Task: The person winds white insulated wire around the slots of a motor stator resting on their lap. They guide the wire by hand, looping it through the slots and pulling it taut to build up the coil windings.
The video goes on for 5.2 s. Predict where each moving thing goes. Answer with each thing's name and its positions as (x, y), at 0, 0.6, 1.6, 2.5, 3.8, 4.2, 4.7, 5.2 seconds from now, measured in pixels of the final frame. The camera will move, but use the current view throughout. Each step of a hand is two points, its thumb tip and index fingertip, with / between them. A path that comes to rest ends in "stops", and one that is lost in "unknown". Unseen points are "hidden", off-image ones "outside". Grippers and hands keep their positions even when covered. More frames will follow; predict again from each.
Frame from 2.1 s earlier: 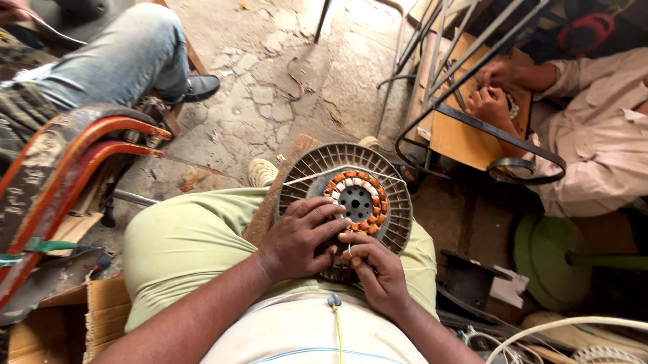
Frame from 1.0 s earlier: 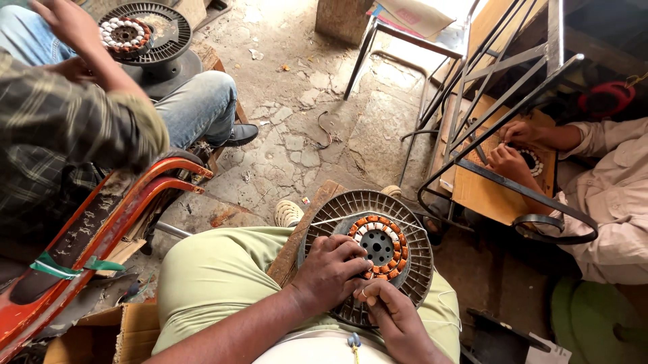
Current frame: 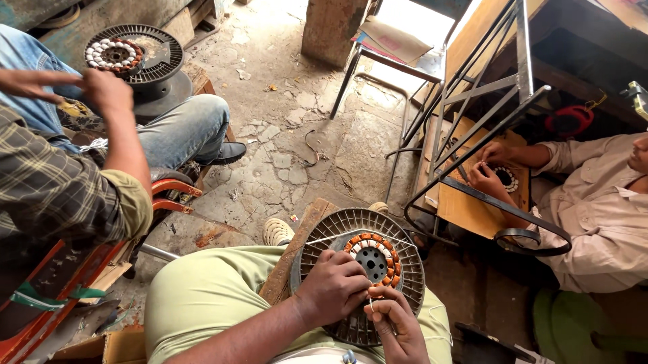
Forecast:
white insulated wire: (344, 235) (344, 234) (373, 287) (369, 301) (432, 299) (380, 315) stops
left hand: (367, 294)/(366, 287) (369, 294)/(368, 288) (370, 282)/(371, 277) (362, 290)/(363, 285) (346, 299)/(345, 295) (380, 347)/(377, 341) (368, 340)/(377, 336) (368, 334)/(364, 327)
right hand: (375, 313)/(369, 312) (375, 297)/(382, 288) (313, 240)/(309, 223) (338, 234)/(339, 229) (545, 307)/(554, 309) (390, 347)/(397, 325) (407, 345)/(410, 338) (410, 347)/(416, 342)

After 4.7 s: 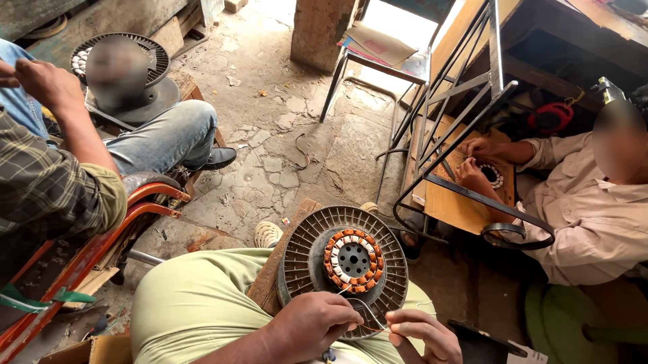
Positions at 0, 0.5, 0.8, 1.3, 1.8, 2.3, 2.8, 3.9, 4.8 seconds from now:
left hand: (350, 328)/(359, 324) (351, 323)/(348, 317) (347, 314)/(345, 308) (348, 313)/(345, 310) (349, 309)/(345, 307) (353, 320)/(351, 313) (351, 320)/(348, 313) (351, 327)/(347, 319) (349, 329)/(346, 320)
right hand: (391, 334)/(394, 327) (395, 336)/(400, 330) (398, 337)/(402, 330) (405, 337)/(406, 325) (404, 333)/(407, 322) (397, 329)/(397, 319) (378, 336)/(384, 324) (389, 326)/(390, 319) (377, 341)/(378, 331)

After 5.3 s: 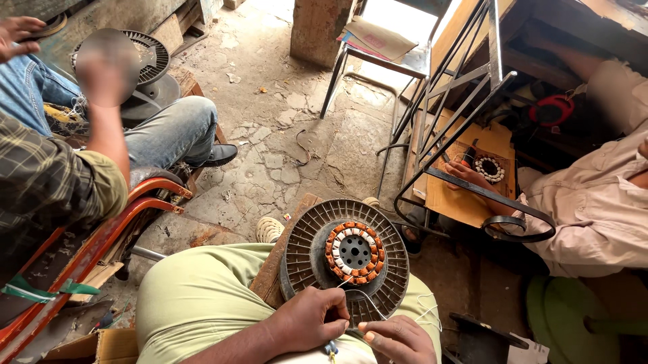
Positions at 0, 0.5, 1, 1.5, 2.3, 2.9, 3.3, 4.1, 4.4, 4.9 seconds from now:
left hand: (345, 327)/(340, 320) (349, 324)/(344, 319) (337, 297)/(338, 279) (328, 281)/(345, 268) (348, 285)/(349, 279) (343, 273)/(344, 265) stops
right hand: (367, 342)/(368, 331) (373, 335)/(372, 325) (408, 308)/(415, 301) (407, 301)/(412, 293) (390, 262)/(392, 256) (374, 262)/(373, 256) (376, 268)/(373, 263) (370, 252)/(374, 246) (371, 249)/(376, 244) (366, 249)/(368, 243)

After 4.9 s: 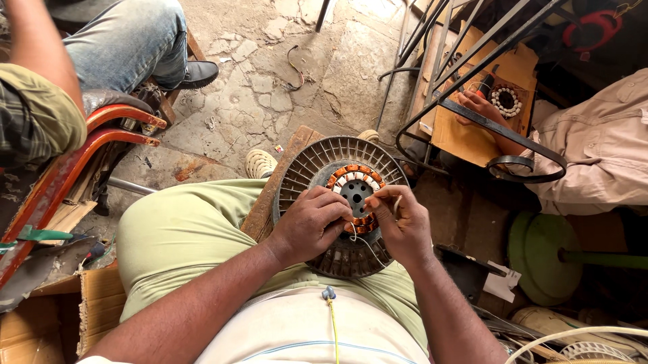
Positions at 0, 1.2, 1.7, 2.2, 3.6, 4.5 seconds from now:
white insulated wire: (366, 245) (368, 242) (372, 222) (371, 221) (368, 216) (372, 219)
left hand: (350, 227)/(349, 218) (349, 227)/(348, 219) (349, 228)/(349, 220) (351, 235)/(351, 227) (354, 240)/(357, 232) (350, 234)/(355, 211)
right hand: (373, 202)/(376, 195) (376, 219)/(395, 196) (346, 260)/(354, 230) (349, 247)/(356, 235) (361, 253)/(364, 249) (349, 258)/(352, 254)

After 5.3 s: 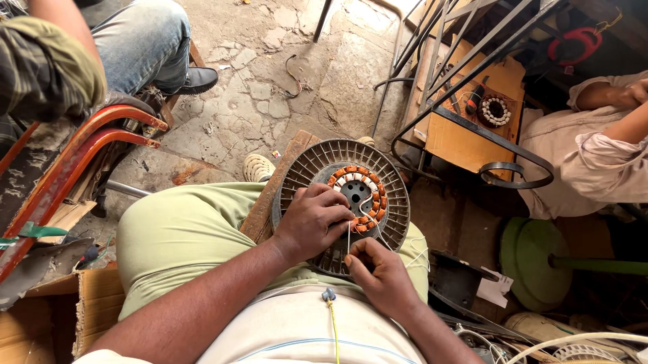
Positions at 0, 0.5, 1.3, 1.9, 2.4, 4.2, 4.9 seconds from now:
white insulated wire: (371, 219) (389, 220) (365, 210) (367, 218) (348, 235) (276, 230) (338, 235)
left hand: (351, 226)/(348, 218) (353, 219)/(348, 216) (351, 219)/(347, 213) (350, 217)/(345, 211) (351, 219)/(350, 197) (108, 149)/(79, 145) (334, 245)/(330, 238)
right hand: (348, 261)/(352, 262) (437, 236)/(429, 219) (359, 249)/(362, 234) (355, 285)/(355, 285) (359, 324)/(357, 323) (536, 257)/(542, 262) (369, 239)/(370, 234)

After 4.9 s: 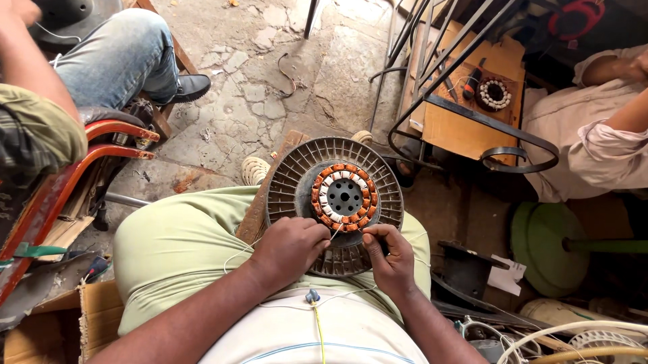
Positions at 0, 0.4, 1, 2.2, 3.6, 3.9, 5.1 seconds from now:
white insulated wire: (334, 236) (338, 236) (323, 241) (271, 209) stops
left hand: (329, 246)/(325, 240) (334, 249)/(326, 244) (313, 255)/(306, 251) (336, 275)/(337, 268) (334, 270)/(328, 256) (331, 268)/(328, 261) (350, 215)/(351, 209)
right hand: (366, 238)/(367, 233) (369, 239)/(369, 233) (367, 239)/(367, 234) (348, 273)/(349, 265) (356, 280)/(362, 272) (354, 281)/(360, 275) (369, 265)/(368, 248)

